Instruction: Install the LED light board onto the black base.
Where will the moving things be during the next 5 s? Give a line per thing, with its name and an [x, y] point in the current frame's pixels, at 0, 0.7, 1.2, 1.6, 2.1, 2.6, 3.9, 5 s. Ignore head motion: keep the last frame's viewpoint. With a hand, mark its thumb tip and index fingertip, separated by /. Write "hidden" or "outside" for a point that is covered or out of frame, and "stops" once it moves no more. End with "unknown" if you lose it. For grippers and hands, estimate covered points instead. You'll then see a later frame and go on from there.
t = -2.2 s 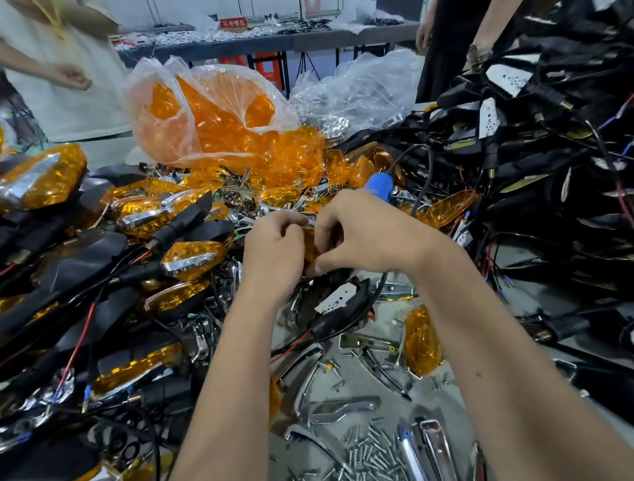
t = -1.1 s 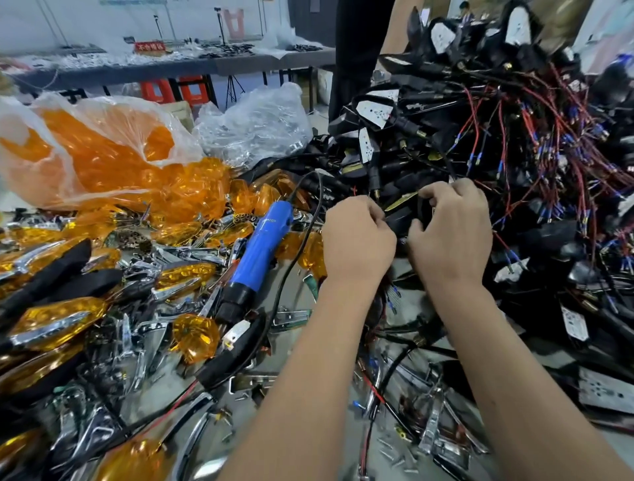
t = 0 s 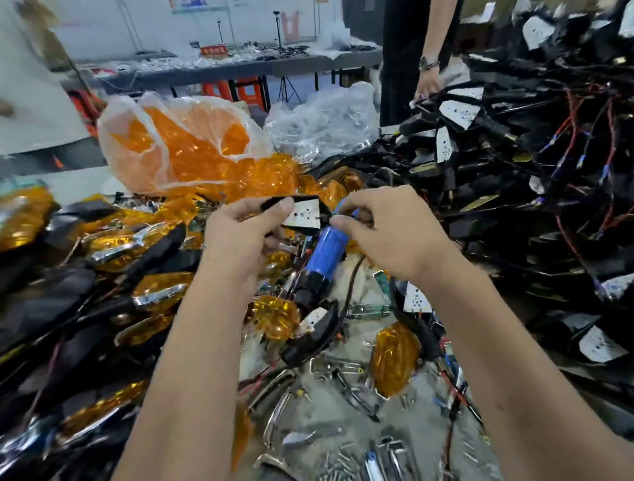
black lamp base with white LED board and cable: [299, 213] [222, 233] [275, 244] [271, 244] [271, 247] [268, 246] [264, 246] [273, 276]
left hand: [293, 203]/[284, 207] [210, 218]/[242, 232] [253, 230]/[275, 248] [266, 243]/[277, 258] [269, 255]/[272, 255] [270, 253]/[268, 258] [265, 255]/[262, 262] [270, 263]/[282, 252]
right hand: [331, 216]/[339, 220] [231, 236]/[256, 262] [270, 223]/[270, 223] [278, 222]/[272, 226] [278, 224]/[273, 227] [275, 219]/[274, 226] [263, 220]/[266, 222] [274, 256]/[273, 251]

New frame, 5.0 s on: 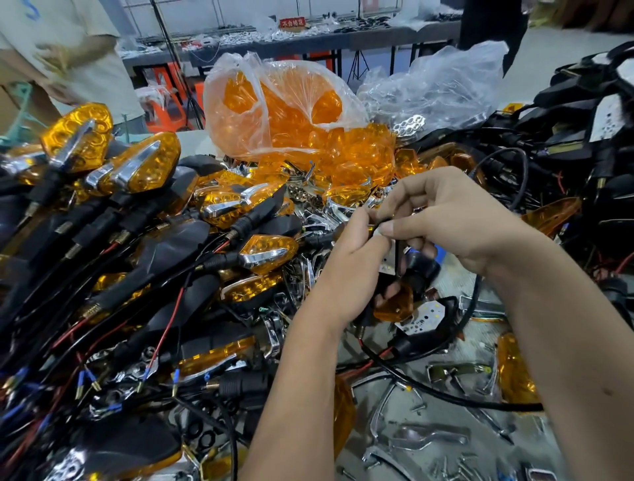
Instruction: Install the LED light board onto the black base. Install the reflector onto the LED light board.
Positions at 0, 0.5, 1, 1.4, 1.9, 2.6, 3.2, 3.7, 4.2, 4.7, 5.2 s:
black lamp base with white LED board and cable: [381, 253] [327, 229] [322, 223] [347, 231] [368, 237] [363, 243] [356, 247] [350, 242] [355, 227] [359, 223] [358, 217]
chrome reflector with holes: hidden hidden hidden [385, 186] [378, 213] [370, 217] [357, 230] [351, 230] [356, 217] [357, 209] [368, 199]
left hand: [381, 238]/[396, 228] [321, 217]/[341, 216] [318, 219]/[331, 225] [339, 223]/[354, 219] [364, 215]/[388, 218] [355, 208]/[365, 212] [357, 211]/[371, 209] [347, 211]/[365, 213] [342, 197]/[368, 197] [352, 207]/[355, 189] [378, 213]/[357, 197]
right hand: [383, 231]/[386, 225] [342, 205]/[344, 207] [319, 196]/[332, 201] [385, 190]/[388, 198] [384, 223]/[382, 225] [376, 229]/[391, 236] [357, 237]/[379, 240] [355, 238]/[367, 241] [361, 225]/[368, 232] [360, 218]/[369, 218] [369, 235]/[379, 217]

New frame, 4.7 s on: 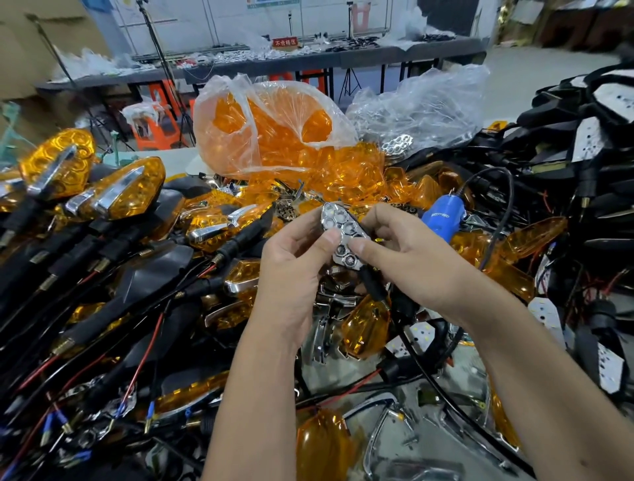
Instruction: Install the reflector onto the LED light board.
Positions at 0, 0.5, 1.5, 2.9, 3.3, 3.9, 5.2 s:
black lamp base with white LED board and cable: [347, 246] [345, 242] [347, 244] [360, 243] [359, 241] [364, 248] [333, 257]
chrome reflector with holes: [343, 235] [352, 228] [390, 281] [390, 281] [390, 281] [390, 281] [381, 289]
left hand: [339, 231]/[342, 212] [364, 239]/[343, 222] [356, 247]/[361, 224] [358, 245]/[355, 245] [359, 244]/[351, 242] [361, 247]/[354, 248] [329, 246]/[349, 248]
right hand: [348, 241]/[358, 241] [356, 261]/[366, 241] [373, 221]/[368, 208] [372, 222]/[361, 220] [375, 222]/[361, 219] [373, 224]/[360, 227] [372, 276]/[397, 272]

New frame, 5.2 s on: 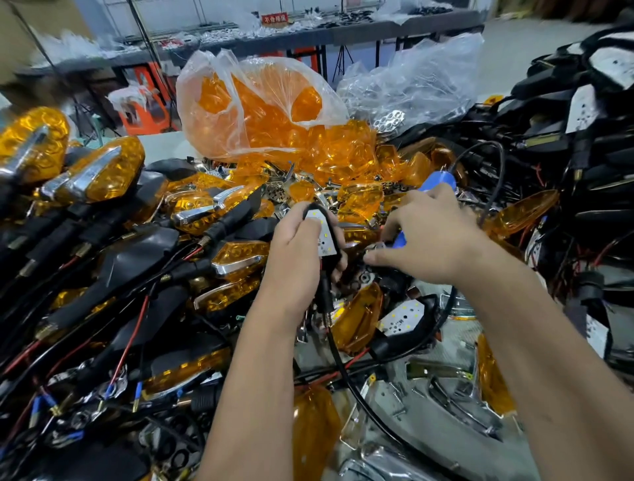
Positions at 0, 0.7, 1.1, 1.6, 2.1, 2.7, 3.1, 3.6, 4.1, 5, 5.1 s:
black lamp base with white LED board and cable: [322, 236] [309, 238] [320, 244] [326, 256] [326, 255] [326, 255] [328, 255] [323, 244] [329, 220] stops
chrome reflector with holes: [369, 266] [372, 229] [339, 223] [333, 228] [328, 241] [322, 241] [323, 243] [312, 234] [319, 209] [317, 206] [320, 213]
left hand: [317, 225]/[337, 227] [301, 227]/[320, 219] [317, 220]/[339, 215] [320, 232]/[346, 225] [324, 232]/[347, 235] [318, 226]/[349, 221] [328, 231]/[347, 226] [304, 205]/[346, 208] [331, 202]/[340, 183] [321, 201]/[329, 184] [322, 204]/[332, 188]
right hand: [362, 254]/[388, 250] [361, 238]/[375, 226] [334, 210]/[342, 221] [332, 218]/[350, 222] [320, 228]/[334, 197] [324, 237]/[313, 203] [323, 239]/[316, 209] [320, 240]/[317, 178] [328, 214]/[338, 202] [329, 219]/[340, 218] [330, 222]/[342, 223]

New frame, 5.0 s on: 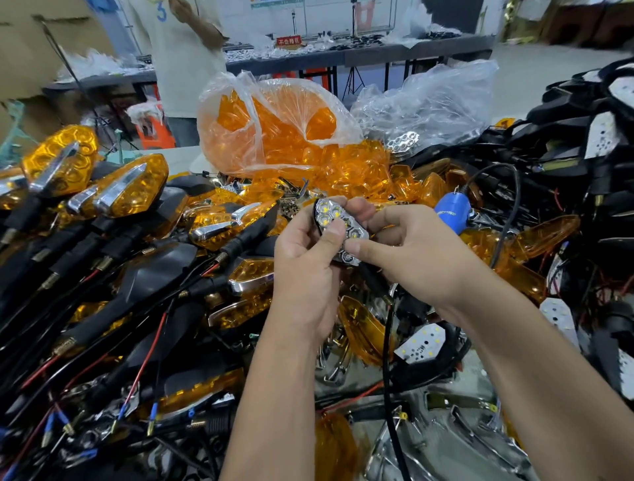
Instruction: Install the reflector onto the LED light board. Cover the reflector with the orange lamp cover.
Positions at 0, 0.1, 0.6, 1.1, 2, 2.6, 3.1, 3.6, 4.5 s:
black lamp base with white LED board and cable: [340, 238] [343, 241] [330, 233] [340, 238] [326, 238] [300, 253] [308, 269] [333, 277] [346, 277]
chrome reflector with holes: [340, 230] [343, 234] [328, 226] [338, 232] [325, 232] [291, 236] [304, 259] [326, 260] [346, 260]
orange lamp cover: [368, 330] [368, 330] [368, 330] [368, 330] [368, 330] [375, 341] [380, 287] [368, 256] [371, 267]
left hand: [339, 221]/[347, 205] [339, 225]/[350, 209] [332, 221]/[340, 197] [335, 225]/[354, 215] [334, 216]/[339, 206] [307, 232]/[304, 222] [285, 204]/[311, 230] [299, 211]/[326, 245] [330, 213]/[362, 234]
right hand: [347, 240]/[356, 239] [347, 243]/[358, 243] [349, 233]/[351, 245] [358, 235]/[375, 249] [341, 240]/[345, 250] [335, 344]/[378, 313] [381, 280]/[407, 273] [335, 256]/[338, 253] [347, 211]/[342, 236]

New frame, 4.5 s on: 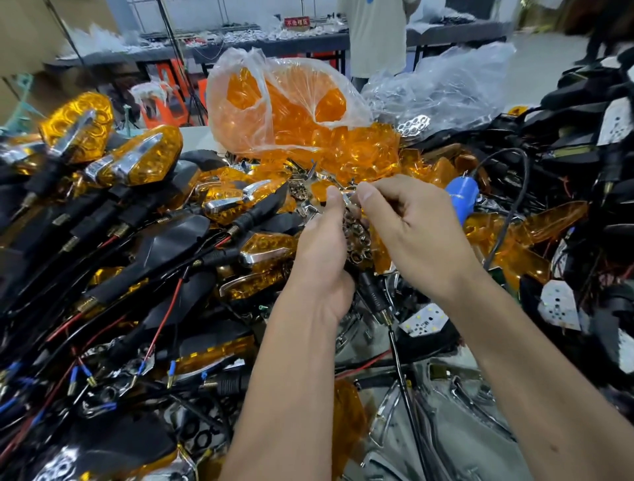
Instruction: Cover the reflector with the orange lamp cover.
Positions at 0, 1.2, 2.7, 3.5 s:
black lamp base with white LED board and cable: [355, 253] [362, 236] [421, 198] [377, 187]
orange lamp cover: [380, 243] [375, 225] [445, 201] [375, 206]
left hand: [341, 189]/[372, 210] [309, 159]/[373, 189] [424, 229]/[414, 205] [340, 186]/[352, 174]
right hand: [360, 186]/[353, 212] [394, 178]/[383, 205] [489, 134]/[431, 178] [355, 212]/[361, 176]

